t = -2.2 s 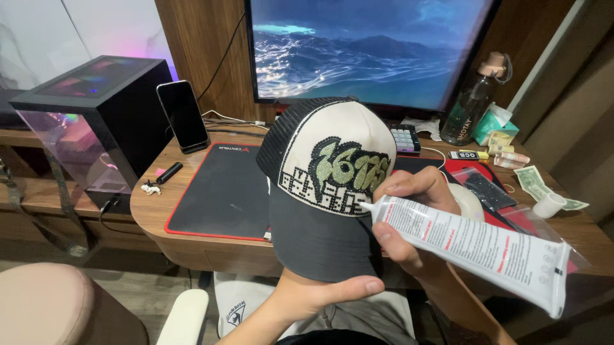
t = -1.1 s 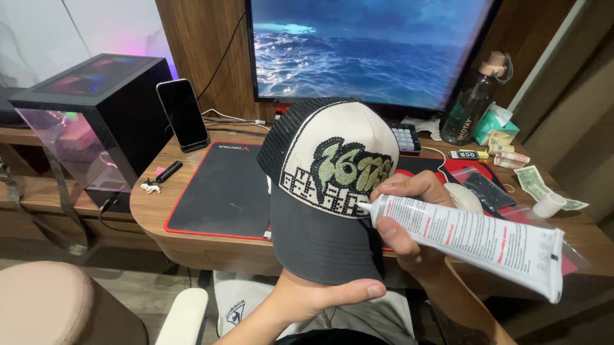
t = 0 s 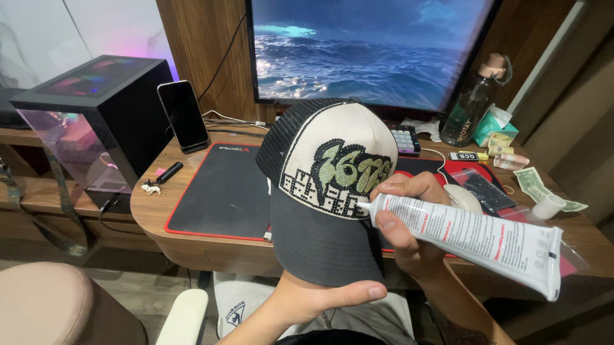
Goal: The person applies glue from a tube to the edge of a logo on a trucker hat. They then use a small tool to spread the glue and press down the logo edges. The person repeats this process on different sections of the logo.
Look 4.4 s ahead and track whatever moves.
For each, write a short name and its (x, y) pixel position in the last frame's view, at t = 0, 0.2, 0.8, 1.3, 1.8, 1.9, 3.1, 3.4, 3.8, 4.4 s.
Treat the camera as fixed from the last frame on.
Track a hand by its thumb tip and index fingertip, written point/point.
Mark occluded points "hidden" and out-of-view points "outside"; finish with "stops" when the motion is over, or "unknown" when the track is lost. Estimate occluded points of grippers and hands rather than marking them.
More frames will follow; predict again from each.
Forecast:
black and cream trucker hat: (326, 185) (326, 185) (325, 185) (325, 185) (326, 185) (326, 185) (331, 184) (336, 190) (313, 172) (312, 178)
white glue tube: (466, 236) (467, 235) (467, 236) (467, 236) (467, 236) (467, 235) (470, 229) (481, 189) (493, 171) (470, 185)
left hand: (375, 289)/(358, 208) (375, 289)/(357, 209) (375, 289)/(357, 209) (375, 290)/(356, 208) (376, 290)/(359, 211) (375, 290)/(358, 211) (374, 284)/(358, 210) (369, 274)/(356, 221) (325, 233)/(304, 191) (346, 246)/(334, 203)
right hand: (381, 216)/(387, 194) (381, 216)/(387, 195) (381, 216)/(387, 194) (380, 215)/(388, 195) (381, 217)/(388, 195) (382, 216)/(389, 196) (394, 211)/(400, 192) (452, 165)/(419, 168) (439, 144)/(446, 120) (413, 179)/(399, 167)

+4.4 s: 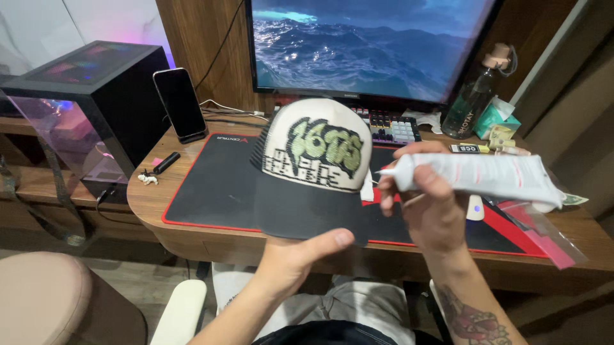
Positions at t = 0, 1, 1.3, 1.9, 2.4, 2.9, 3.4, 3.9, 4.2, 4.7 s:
black and cream trucker hat: (313, 169) (320, 175) (320, 175) (332, 183) (321, 176) stops
white glue tube: (475, 176) (449, 215) (449, 215) (480, 185) (444, 211) (443, 213) (443, 213) (444, 211) (440, 212) (438, 207)
left hand: (346, 237)/(335, 194) (372, 263)/(354, 198) (370, 261)/(353, 200) (361, 245)/(348, 200) (364, 250)/(350, 194) (366, 253)/(350, 194) (366, 252)/(350, 196) (365, 252)/(348, 192) stops
right hand: (416, 170)/(402, 157) (369, 200)/(379, 184) (369, 199)/(378, 183) (418, 170)/(415, 160) (363, 201)/(367, 183) (360, 202)/(367, 184) (363, 202)/(369, 184) (364, 203)/(370, 184) (359, 202)/(368, 185) (359, 199)/(366, 183)

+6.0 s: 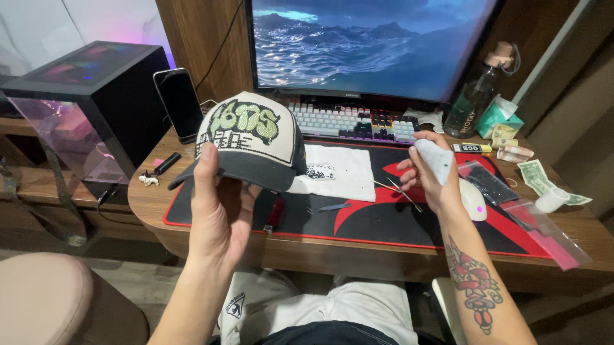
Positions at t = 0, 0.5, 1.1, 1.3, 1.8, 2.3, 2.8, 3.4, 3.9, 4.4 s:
black and cream trucker hat: (245, 142) (243, 142) (245, 139) (244, 139) (251, 143) (251, 140) (239, 139) (230, 135) (105, 98) (100, 103)
white glue tube: (434, 159) (436, 159) (382, 137) (379, 143) (379, 151) (395, 161) stops
left hand: (208, 147)/(231, 138) (202, 143)/(227, 135) (208, 143)/(229, 136) (207, 144)/(229, 140) (217, 145)/(238, 140) (230, 145)/(241, 143) (216, 145)/(227, 144) (200, 140)/(212, 137) (6, 145)/(35, 95) outside/(32, 103)
right hand: (410, 146)/(414, 135) (419, 137)/(465, 117) (365, 150)/(370, 138) (368, 160)/(364, 145) (365, 168)/(364, 150) (401, 171)/(407, 165) (402, 186)/(400, 181) (401, 183)/(396, 176) (474, 175)/(475, 170) (252, 161)/(262, 146)

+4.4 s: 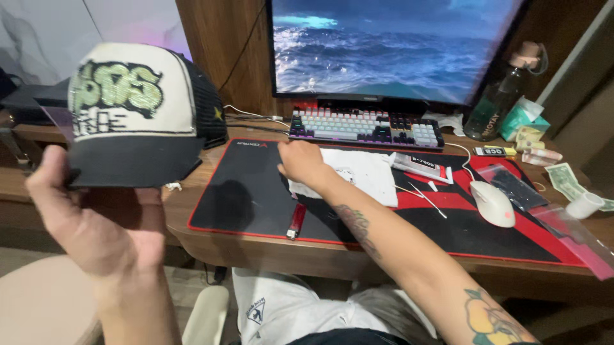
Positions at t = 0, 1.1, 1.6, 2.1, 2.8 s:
black and cream trucker hat: (141, 113) (194, 119) (202, 123) (208, 124) (224, 128)
white picker pen with pink end: (292, 190) (376, 133) (374, 149) (367, 150) (386, 142)
left hand: (52, 152)/(80, 115) (120, 142)/(154, 121) (129, 144)/(155, 119) (138, 143)/(160, 119) (165, 146)/(189, 129)
right hand: (273, 165)/(282, 151) (358, 144)/(354, 151) (345, 156)/(344, 159) (342, 160)/(342, 165) (353, 148)/(352, 151)

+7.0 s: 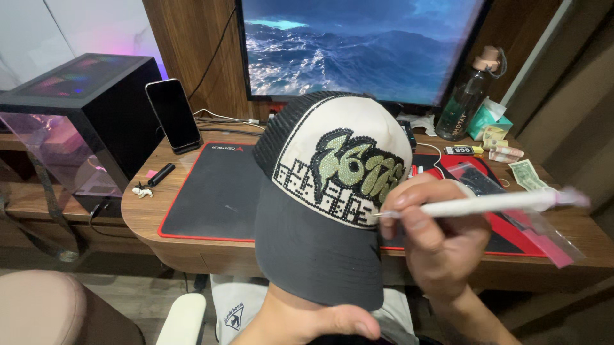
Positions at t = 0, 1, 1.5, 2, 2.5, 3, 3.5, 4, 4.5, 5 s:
black and cream trucker hat: hidden (291, 159) (282, 154) (278, 156) (297, 165) (329, 185) (329, 189) stops
short white cotton swab: hidden hidden (381, 190) (381, 190) (393, 144) (374, 211) (371, 213) (371, 212) (368, 222) (361, 221)
right hand: (405, 207)/(400, 208) (386, 211)/(382, 204) (386, 211)/(385, 202) (404, 191)/(403, 190) (389, 153)/(389, 152) (385, 215)/(388, 208) (380, 216)/(386, 211) (381, 215)/(384, 210) (379, 225)/(382, 217) (371, 227)/(373, 220)

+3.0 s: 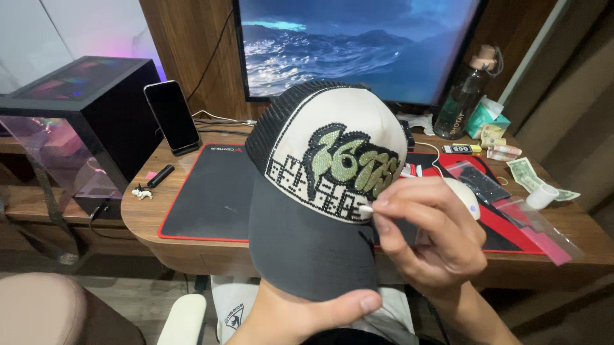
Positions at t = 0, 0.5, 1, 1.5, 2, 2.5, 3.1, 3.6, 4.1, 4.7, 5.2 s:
black and cream trucker hat: (324, 184) (325, 188) (326, 189) (326, 190) (324, 191) (327, 188) (264, 159) (238, 150) (230, 150) (220, 148) (221, 148)
white picker pen with pink end: (362, 212) (362, 212) (362, 212) (362, 212) (362, 212) (362, 212) (362, 212) (362, 212) (351, 215) (339, 152) (329, 145)
short white cotton swab: (368, 209) (365, 211) (366, 210) (362, 221) (355, 220) (375, 212) (391, 139) (372, 195) stops
left hand: (371, 298)/(351, 210) (377, 312)/(349, 213) (379, 315)/(352, 217) (375, 312)/(354, 205) (377, 313)/(365, 213) (379, 308)/(353, 207) (264, 203)/(246, 170) (229, 182)/(212, 152) (221, 173)/(210, 155) (208, 182)/(193, 152) (208, 183)/(191, 151)
right hand: (379, 213)/(382, 206) (374, 214)/(380, 209) (375, 214)/(379, 208) (374, 223)/(376, 215) (365, 225)/(368, 218) (385, 214)/(387, 210) (391, 141)/(389, 141) (371, 177)/(370, 172) (367, 212)/(365, 207) (318, 159)/(317, 154) (313, 154)/(313, 157)

